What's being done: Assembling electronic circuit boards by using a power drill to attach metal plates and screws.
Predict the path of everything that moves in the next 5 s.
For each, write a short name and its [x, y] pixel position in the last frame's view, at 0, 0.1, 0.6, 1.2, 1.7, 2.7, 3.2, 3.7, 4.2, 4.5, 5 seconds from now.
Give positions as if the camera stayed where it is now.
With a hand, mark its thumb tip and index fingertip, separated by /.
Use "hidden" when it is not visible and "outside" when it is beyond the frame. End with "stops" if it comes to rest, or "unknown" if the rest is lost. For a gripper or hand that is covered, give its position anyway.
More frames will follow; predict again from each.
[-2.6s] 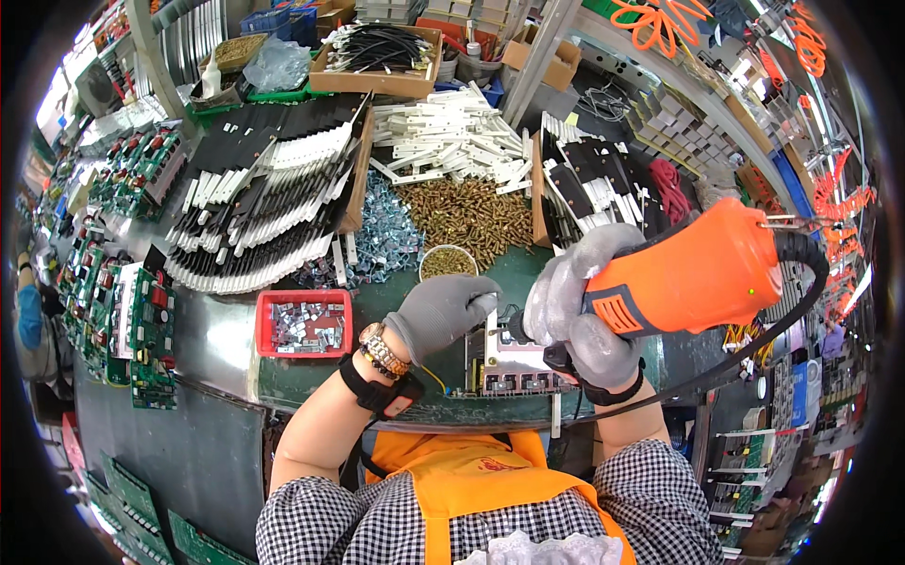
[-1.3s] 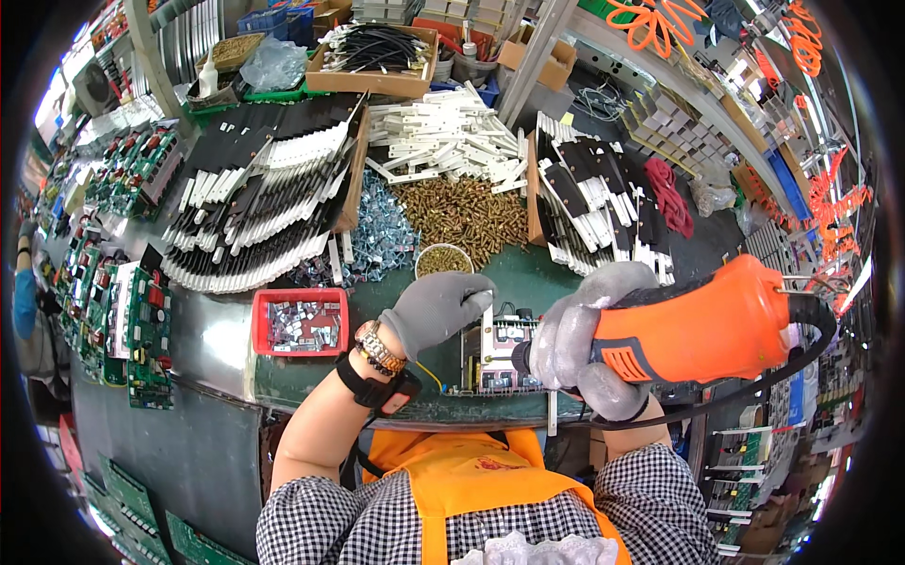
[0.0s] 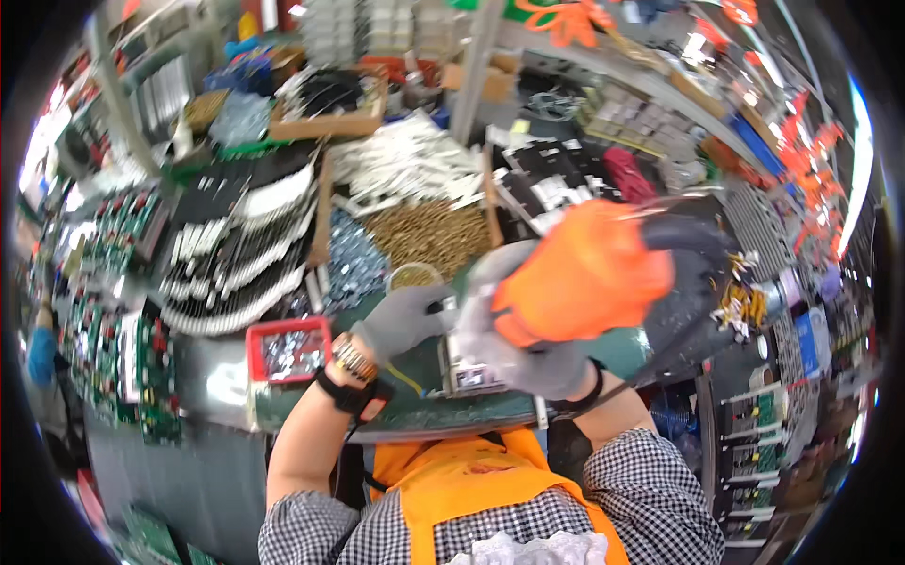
orange electric screwdriver: [566, 285] [633, 320] [697, 336] [677, 372] [674, 376] [654, 360] [786, 369] [765, 361] [742, 305] [714, 289] [685, 246]
black plate with white metal strip: hidden hidden hidden hidden hidden [544, 173] [626, 340] [581, 383] [575, 367] [565, 355] [564, 351]
left hand: [457, 318]/[457, 297] [453, 318]/[450, 298] [504, 265]/[494, 232] [535, 211]/[530, 202] [555, 201]/[544, 202] [578, 148]/[574, 152] [603, 380]/[584, 393] [543, 420]/[535, 440] [558, 424]/[552, 422] [581, 424]/[572, 394] [588, 417]/[577, 391]
right hand: [498, 328]/[520, 262] [536, 316]/[566, 252] [671, 336]/[689, 309] [653, 360]/[675, 344] [643, 366]/[668, 345] [627, 350]/[649, 335] [776, 361]/[797, 330] [758, 377]/[774, 311] [702, 297]/[720, 249] [689, 287]/[699, 244] [639, 261]/[645, 211]

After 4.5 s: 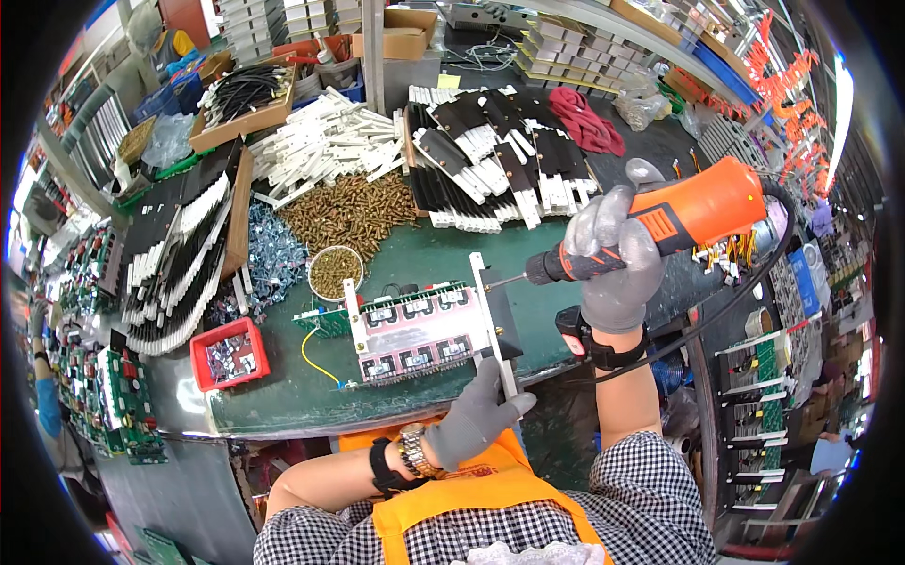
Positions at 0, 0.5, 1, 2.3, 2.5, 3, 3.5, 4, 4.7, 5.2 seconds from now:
orange electric screwdriver: [665, 226] [601, 169] [665, 238] [640, 209] [626, 203] [571, 203] [626, 192] [622, 218] [572, 268] [622, 261]
left hand: [530, 402]/[519, 367] [538, 393]/[526, 362] [508, 357]/[530, 372] [445, 398]/[458, 385] [290, 341]/[296, 325] [276, 300]/[281, 281] [343, 283]/[344, 276] [347, 256]/[352, 250] [347, 341]/[359, 341] [239, 350]/[243, 342]
right hand: [624, 227]/[635, 166] [530, 200]/[536, 132] [604, 279]/[615, 196] [565, 232]/[581, 155] [557, 225]/[567, 150] [510, 255]/[519, 185] [571, 216]/[584, 137] [691, 229]/[679, 102] [610, 306]/[627, 195] [659, 259]/[656, 174]

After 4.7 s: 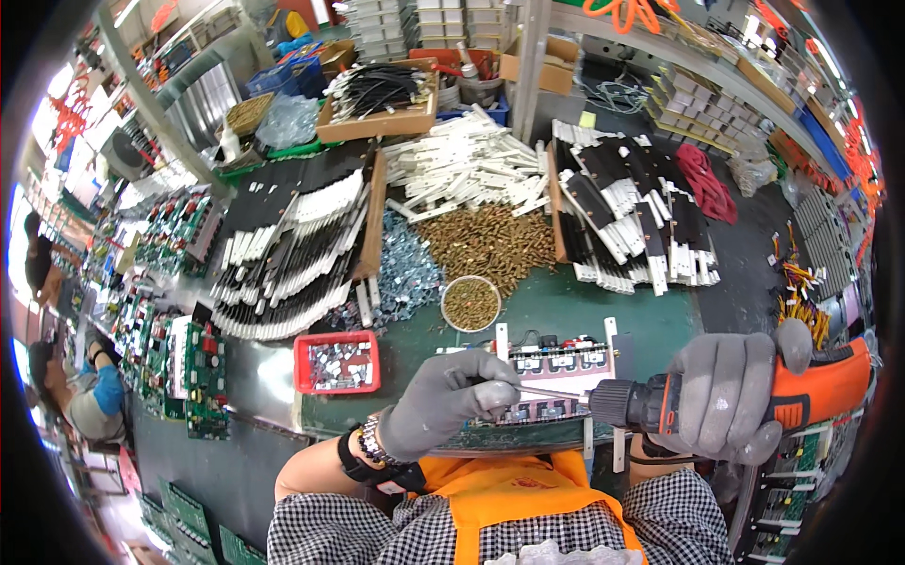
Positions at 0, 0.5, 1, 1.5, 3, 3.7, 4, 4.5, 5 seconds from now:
orange electric screwdriver: [749, 395] [762, 379] [747, 401] [745, 407] [796, 386] [764, 375] [760, 381] [771, 364] [767, 363]
small brass screw: [515, 386] [535, 397] hidden hidden [639, 323] [619, 345] [614, 343] [622, 325] [616, 329]
left hand: [508, 392]/[513, 391] [352, 359]/[357, 351] [364, 369]/[366, 360] [362, 365]/[356, 363] [409, 56]/[408, 59] [388, 97]/[395, 75] [390, 101]/[390, 103] [395, 125]/[398, 120] [387, 107]/[387, 106]
right hand: [764, 428]/[793, 353] [786, 387]/[800, 316] [772, 415]/[788, 328] [781, 421]/[801, 315] [801, 410]/[829, 337] [780, 393]/[791, 342] [775, 401]/[773, 341] [776, 369]/[795, 320] [780, 368]/[797, 317]

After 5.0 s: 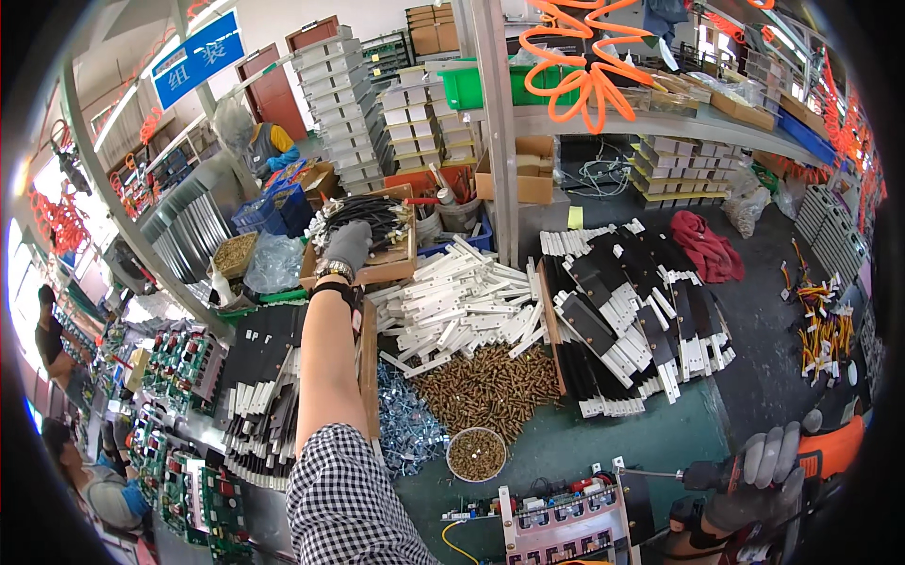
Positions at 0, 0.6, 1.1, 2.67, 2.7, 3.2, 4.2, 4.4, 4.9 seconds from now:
orange electric screwdriver: [781, 463] [790, 519] [774, 534] [699, 521] [700, 521] [675, 540] stops
small brass screw: [619, 470] [632, 536] hidden hidden hidden hidden hidden hidden hidden
short black cable with white ends: [361, 219] [311, 212] hidden [407, 525] [407, 525] [413, 520] stops
left hand: [368, 246]/[368, 243] [305, 211]/[303, 202] [464, 497]/[474, 491] [499, 550]/[521, 529] [500, 550]/[521, 529] [508, 553]/[514, 539] [504, 553]/[520, 533] [508, 553]/[516, 535] [513, 553]/[518, 535]

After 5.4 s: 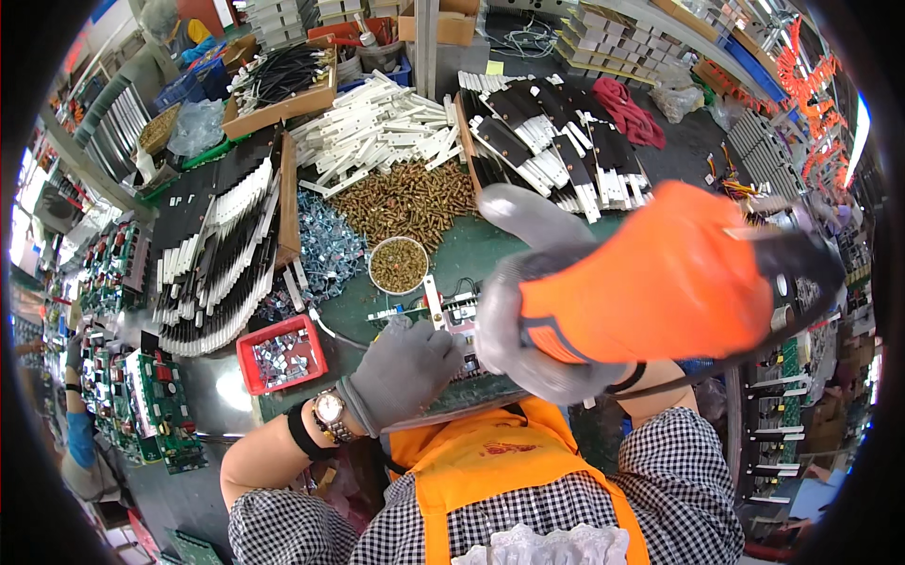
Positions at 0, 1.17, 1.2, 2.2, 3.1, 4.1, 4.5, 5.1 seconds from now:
green circuit board with heatsink: [467, 329] [491, 374] [492, 379] [773, 306] hidden hidden hidden hidden
black plate with white metal strip: hidden [592, 389] [597, 399] [764, 340] hidden hidden hidden hidden
green circuit board with heatsink: [158, 403] [158, 403] [158, 403] [158, 403] [158, 403] [164, 432] [336, 432] [472, 392]
left hand: [446, 370]/[454, 346] [368, 355]/[362, 332] [361, 347]/[356, 325] [479, 357]/[474, 329] [310, 384]/[294, 365] [169, 431]/[125, 429] [339, 453]/[257, 381] [445, 420]/[457, 389]
right hand: [644, 404]/[546, 250] [562, 350]/[565, 336] [563, 347]/[569, 338] [777, 317]/[783, 317] [586, 359]/[576, 357] [499, 377]/[486, 379] [422, 476]/[387, 414] [467, 355]/[437, 314]

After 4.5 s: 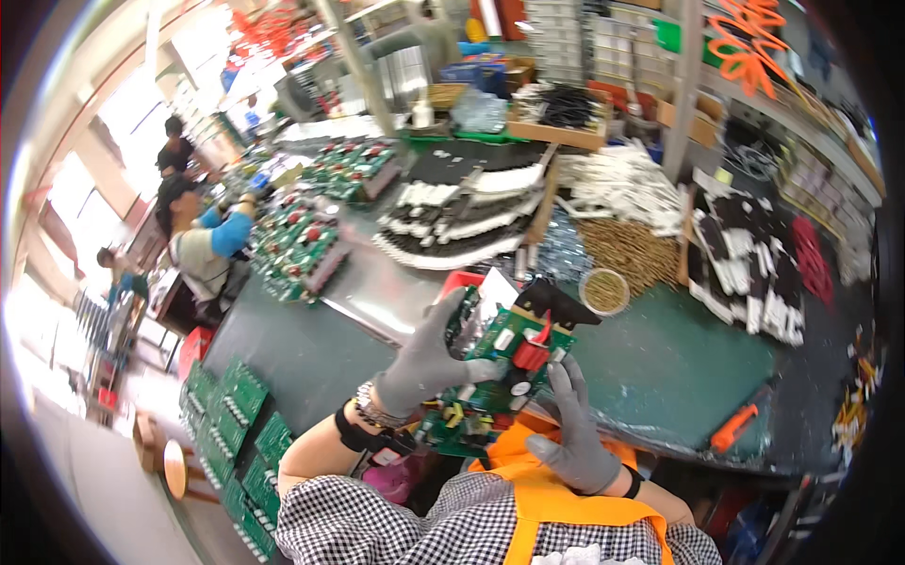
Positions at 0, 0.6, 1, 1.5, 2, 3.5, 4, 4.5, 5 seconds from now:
orange electric screwdriver: [742, 417] [742, 417] [742, 417] [742, 417] [736, 406] [773, 286] [745, 282] [707, 229] [679, 215]
green circuit board with heatsink: [502, 360] [611, 401] [620, 376] [627, 370] stops
black plate with white metal strip: hidden hidden hidden hidden hidden [590, 343] [587, 352] [569, 354] [569, 352]
left hand: [496, 373]/[466, 295] [577, 404]/[595, 393] [585, 402]/[601, 390] [529, 332]/[538, 315] [418, 183]/[417, 188] [570, 384]/[580, 384] [569, 389]/[575, 394] [556, 390]/[562, 395] [562, 387]/[563, 393]
right hand: [530, 436]/[547, 369] [620, 367]/[610, 336] [607, 352]/[597, 331] [754, 389]/[751, 371] [743, 402]/[744, 392] [736, 301]/[752, 236] [687, 305]/[715, 241] [632, 267]/[653, 205] [609, 254]/[627, 224]

